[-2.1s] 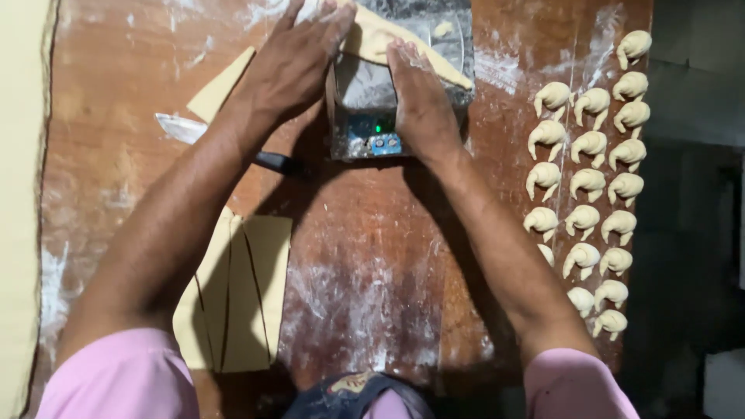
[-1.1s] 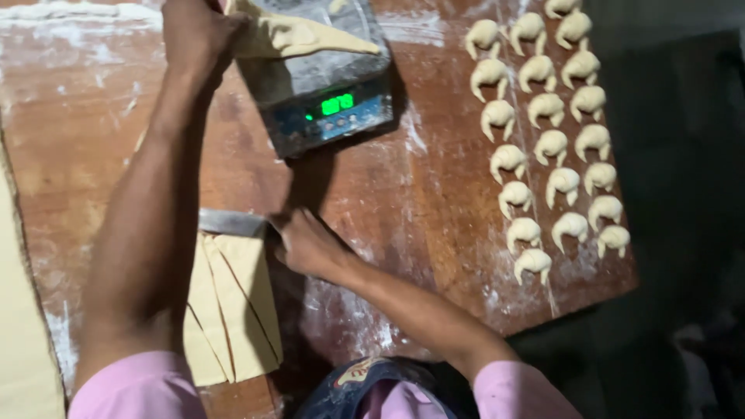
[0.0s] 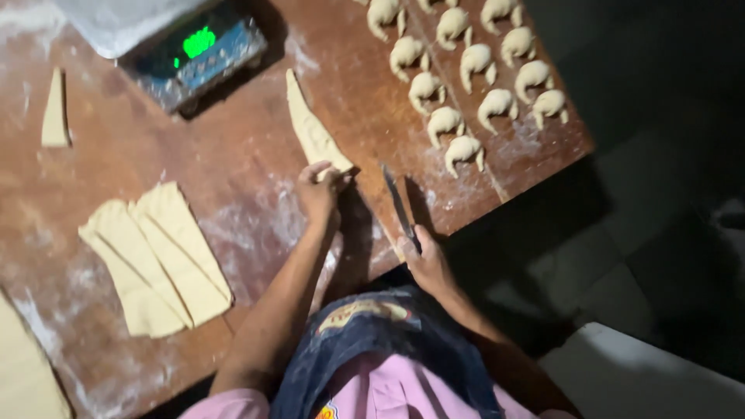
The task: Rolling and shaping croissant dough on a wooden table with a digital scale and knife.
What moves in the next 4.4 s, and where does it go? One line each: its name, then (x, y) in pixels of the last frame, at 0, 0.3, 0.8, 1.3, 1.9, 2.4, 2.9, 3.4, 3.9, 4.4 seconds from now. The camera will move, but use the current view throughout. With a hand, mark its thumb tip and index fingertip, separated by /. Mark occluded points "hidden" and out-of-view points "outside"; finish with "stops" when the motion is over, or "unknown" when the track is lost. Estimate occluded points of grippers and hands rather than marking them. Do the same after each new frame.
black-handled knife: (404, 219) (385, 210) (382, 212) (417, 181) stops
dough triangle for a croissant: (314, 134) (334, 137) (340, 143) (333, 164) (332, 151) (332, 151) (328, 150) (328, 145) (329, 142) (337, 161)
left hand: (332, 171)/(327, 162) (348, 190)/(340, 174) (354, 191)/(353, 181) (345, 214)/(339, 204) (332, 191)/(323, 193) (340, 201)/(332, 191) (329, 197)/(328, 185) (321, 177)/(314, 154) (333, 177)/(318, 146) (362, 201)/(318, 162)
right hand: (400, 239)/(401, 232) (393, 236)/(399, 222) (390, 238)/(397, 229) (422, 206)/(437, 173) (357, 183)/(360, 180) (360, 187)/(357, 176) (361, 178)/(357, 167) (353, 166)/(351, 148) (346, 168)/(344, 135) (341, 200)/(352, 147)

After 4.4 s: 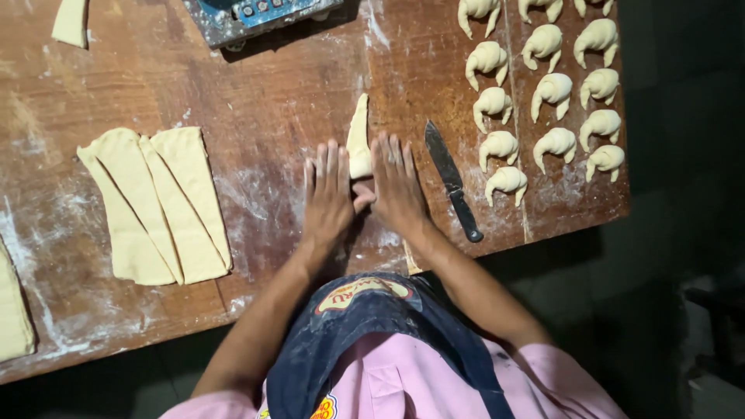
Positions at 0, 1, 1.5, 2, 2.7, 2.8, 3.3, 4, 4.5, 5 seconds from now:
dough triangle for a croissant: (360, 154) (355, 135) (360, 143) (367, 165) (364, 144) (361, 142) (361, 121) (360, 119) (372, 159) (582, 211)
left hand: (376, 198)/(341, 151) (369, 193)/(334, 142) (343, 161)/(344, 144) (375, 204)/(345, 169) (380, 188)/(336, 137) (378, 176)/(331, 126) (374, 149)/(314, 89) (348, 129)/(340, 116) (362, 170)/(356, 157) (559, 219)/(558, 206)
right hand: (354, 193)/(378, 142) (355, 177)/(375, 136) (366, 160)/(376, 136) (372, 200)/(388, 160) (364, 180)/(390, 134) (364, 167)/(393, 120) (356, 145)/(396, 81) (367, 137)/(379, 112) (374, 171)/(374, 146) (567, 223)/(574, 198)

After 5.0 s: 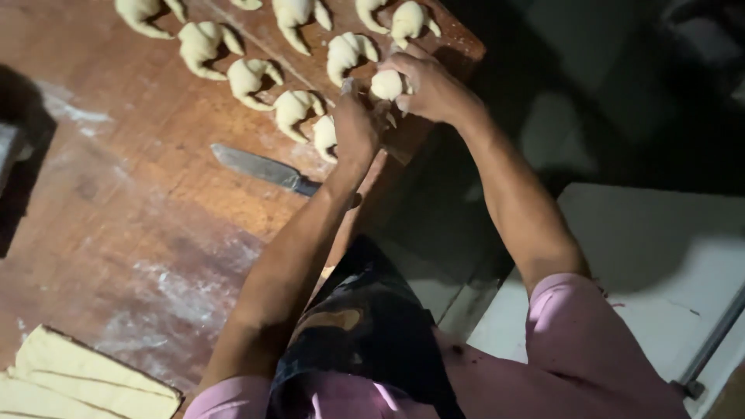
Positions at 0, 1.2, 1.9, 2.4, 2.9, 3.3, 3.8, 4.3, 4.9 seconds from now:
black-handled knife: (285, 177) (288, 161) (230, 175) (236, 164) (229, 168) (173, 195) (154, 209) stops
dough triangle for a croissant: (388, 84) (334, 91) stops
dough triangle for a croissant: (87, 367) (87, 367) (57, 324) outside outside outside stops
left hand: (385, 103)/(374, 91) (235, 244)/(235, 230) outside outside outside outside outside outside outside
right hand: (398, 99)/(381, 69) (303, 205)/(284, 188) (256, 214)/(218, 197) (241, 193)/(223, 173) (232, 197)/(213, 170) (179, 231)/(131, 209) outside outside outside

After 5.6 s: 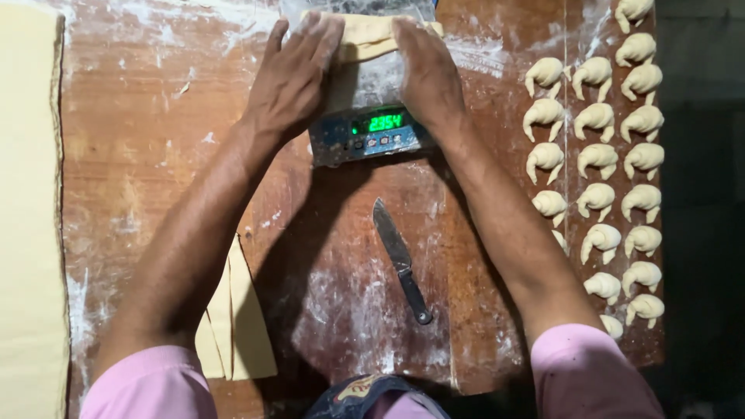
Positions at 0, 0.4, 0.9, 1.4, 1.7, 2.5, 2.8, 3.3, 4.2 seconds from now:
black-handled knife: (402, 262) (402, 262) (406, 288) (405, 313) (412, 321) (442, 357) (424, 351) (424, 344) (494, 357)
dough triangle for a croissant: (367, 27) (367, 27) (362, 65) (352, 76) (365, 179) (392, 261) (407, 276) (414, 279) (398, 291)
small narrow dough strip: (368, 50) (373, 62) (374, 78) (377, 81) (382, 137) (394, 247) (407, 265) (416, 269) (404, 280)
left hand: (318, 63)/(328, 16) (307, 55)/(313, 19) (320, 67)/(311, 52) (317, 85)/(303, 61) (362, 161)/(366, 132) (393, 308)/(394, 293) (404, 322)/(404, 306) (415, 327)/(416, 314) (387, 329)/(380, 318)
right hand: (417, 52)/(399, 17) (490, 71)/(486, 49) (414, 323)/(429, 295) (417, 351)/(427, 323) (422, 365)/(431, 340) (437, 374)/(439, 372) (423, 377)/(428, 368) (423, 373)/(430, 366) (405, 338)/(410, 326)

